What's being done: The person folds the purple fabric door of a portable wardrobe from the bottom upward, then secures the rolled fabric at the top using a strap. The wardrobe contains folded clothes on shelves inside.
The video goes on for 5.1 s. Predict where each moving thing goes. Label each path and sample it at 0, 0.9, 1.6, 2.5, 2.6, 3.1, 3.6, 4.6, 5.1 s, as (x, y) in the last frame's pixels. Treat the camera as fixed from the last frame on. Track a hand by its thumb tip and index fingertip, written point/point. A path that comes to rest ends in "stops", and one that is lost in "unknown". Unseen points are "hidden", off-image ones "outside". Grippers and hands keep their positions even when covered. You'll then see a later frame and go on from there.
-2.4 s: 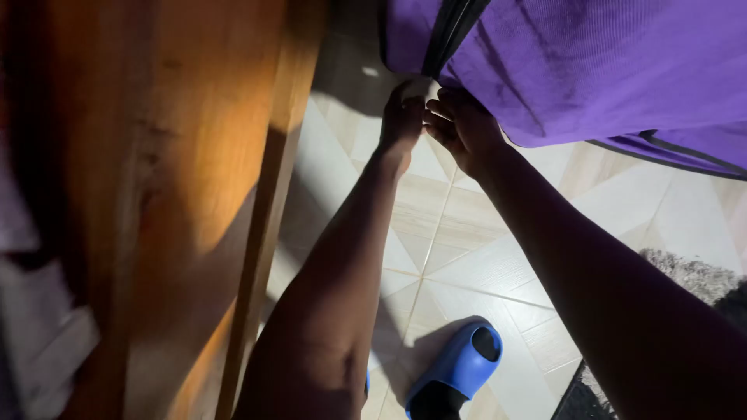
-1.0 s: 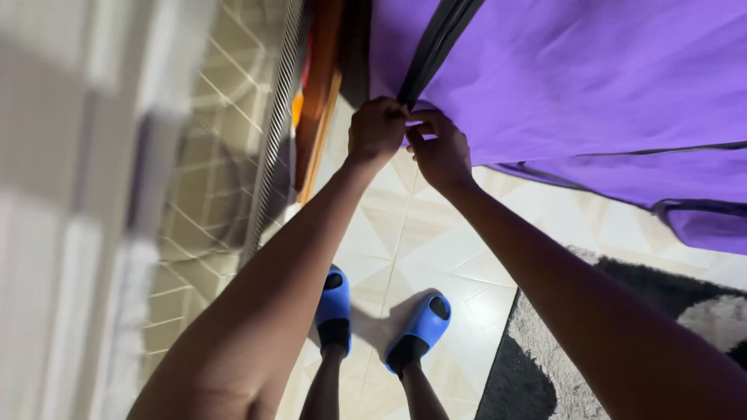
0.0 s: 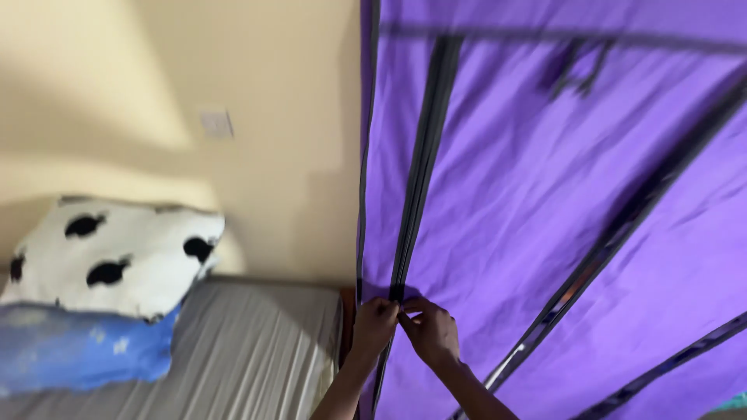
purple fabric wardrobe door panel: (525, 198) (490, 264) (480, 252) (486, 284) (491, 298) (482, 381) outside outside outside
left hand: (395, 308)/(396, 316) (415, 60)/(415, 62) (443, 220)/(414, 224) outside outside outside outside outside outside
right hand: (402, 318)/(403, 308) (455, 197)/(454, 189) (542, 230)/(576, 234) outside outside outside outside outside outside

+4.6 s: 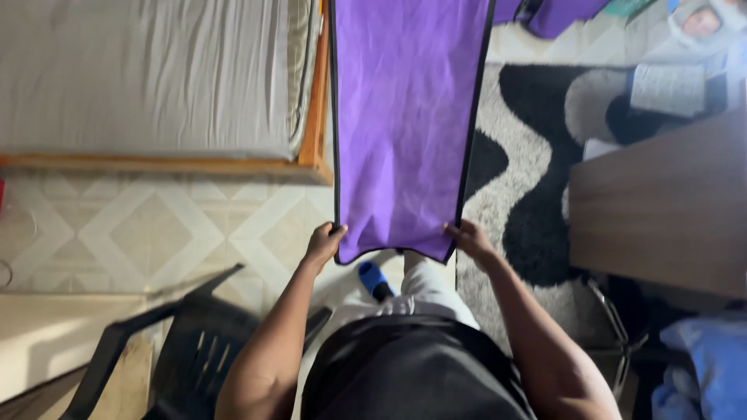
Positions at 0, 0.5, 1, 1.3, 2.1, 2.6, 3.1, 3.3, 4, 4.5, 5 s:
purple fabric wardrobe door panel: (405, 123) (410, 165) (416, 166) (413, 171) (418, 161) (421, 164) (421, 165) (419, 167) (421, 162) (422, 153) (418, 153)
left hand: (349, 228)/(344, 238) (339, 248)/(333, 233) (348, 264)/(356, 255) (361, 302)/(364, 276) (355, 262)/(347, 259) (360, 269)/(354, 249) (352, 257)/(351, 254) (352, 252)/(351, 251) (352, 259)/(354, 245) (355, 257)/(353, 240) (349, 234)/(351, 234)
right hand: (439, 223)/(444, 228) (475, 255)/(488, 235) (504, 284)/(493, 246) (503, 274)/(500, 254) (495, 256)/(503, 247) (493, 258)/(496, 249) (498, 257)/(496, 257) (495, 254)/(495, 255) (492, 265)/(496, 246) (499, 241)/(497, 244) (497, 234)/(498, 231)

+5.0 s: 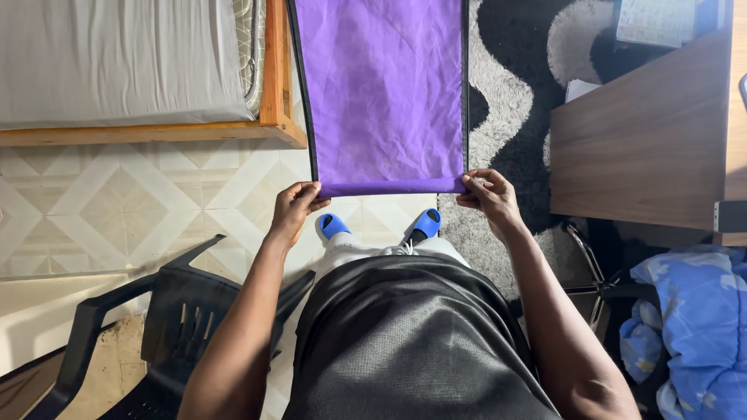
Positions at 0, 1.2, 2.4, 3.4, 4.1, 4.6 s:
purple fabric wardrobe door panel: (384, 96) (389, 90) (388, 83) (383, 61) (384, 44) (388, 28)
left hand: (318, 185)/(321, 186) (319, 206)/(321, 189) (314, 189)/(314, 178) (308, 182)/(305, 176) (303, 169)/(302, 165) (302, 167)/(298, 164)

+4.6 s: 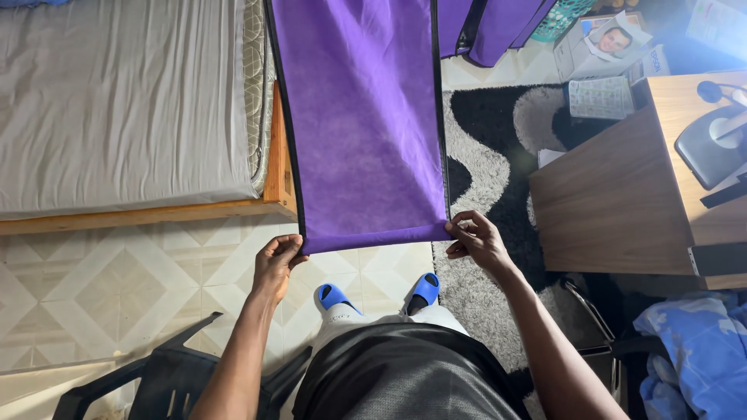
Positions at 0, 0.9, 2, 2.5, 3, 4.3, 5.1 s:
purple fabric wardrobe door panel: (366, 121) (366, 113) (360, 90) (353, 73) (360, 74) (360, 113) (364, 121)
left hand: (300, 239)/(296, 237) (301, 236)/(298, 229) (292, 238)/(292, 233) (288, 239)/(295, 234) (291, 219)/(290, 216) (294, 190)/(295, 197) (296, 182)/(299, 189)
right hand: (446, 225)/(452, 221) (449, 219)/(456, 213) (451, 226)/(450, 228) (451, 218)/(444, 227) (440, 212)/(443, 207) (438, 182)/(440, 188) (444, 176)/(442, 174)

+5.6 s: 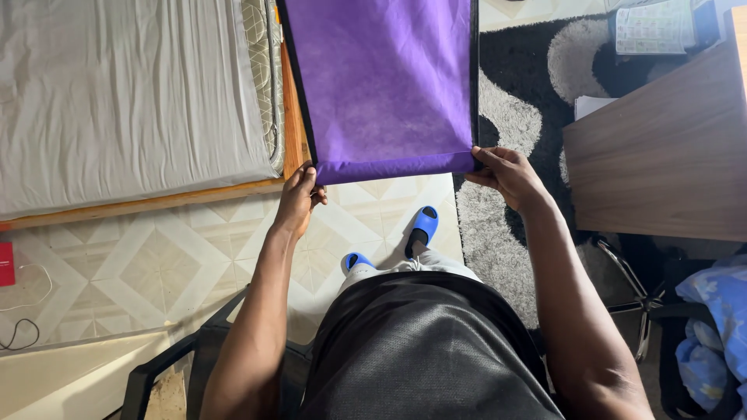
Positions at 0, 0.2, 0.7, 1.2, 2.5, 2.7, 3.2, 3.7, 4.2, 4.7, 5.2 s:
purple fabric wardrobe door panel: (388, 89) (385, 89) (381, 87) (382, 87) (380, 86) (381, 87) (379, 88) (376, 87) (384, 85) (374, 81) (380, 76)
left hand: (312, 165)/(317, 163) (312, 168)/(312, 164) (306, 166)/(305, 159) (304, 170)/(302, 175) (302, 167)/(301, 163) (291, 163)/(292, 151) (295, 182)/(298, 163) (299, 178)/(301, 162) (305, 175)/(307, 157) (297, 153)/(299, 150) (299, 144)/(305, 155)
right hand: (477, 150)/(475, 156) (476, 149)/(482, 145) (473, 146)/(480, 152) (471, 150)/(476, 152) (471, 142)/(475, 137) (476, 143)/(482, 137) (481, 141)/(473, 137) (481, 139)/(477, 137) (479, 132)/(480, 131) (475, 135)/(471, 125) (476, 116)/(471, 130)

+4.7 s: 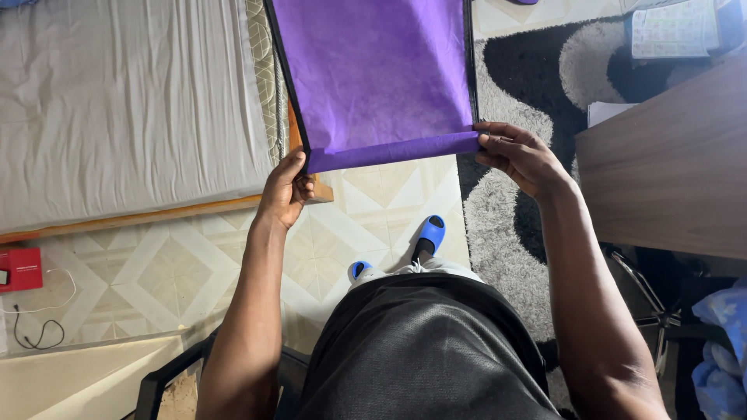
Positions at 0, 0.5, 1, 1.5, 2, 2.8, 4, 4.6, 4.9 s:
purple fabric wardrobe door panel: (381, 81) (387, 75) (385, 76) (382, 84) (387, 70) (378, 55) (373, 39) stops
left hand: (302, 152)/(305, 149) (305, 143)/(311, 154) (304, 142)/(316, 163) (295, 144)/(311, 158) (300, 132)/(318, 150) (300, 121)/(306, 139) (293, 118)/(293, 114) (299, 113)/(293, 123) (294, 115)/(298, 126)
right hand: (482, 138)/(479, 127) (484, 118)/(480, 132) (480, 117)/(485, 127) (482, 127)/(484, 115) (479, 119)/(478, 124) (472, 114)/(478, 101) (469, 98)/(467, 107) (466, 94)/(473, 96) (466, 93)/(472, 97)

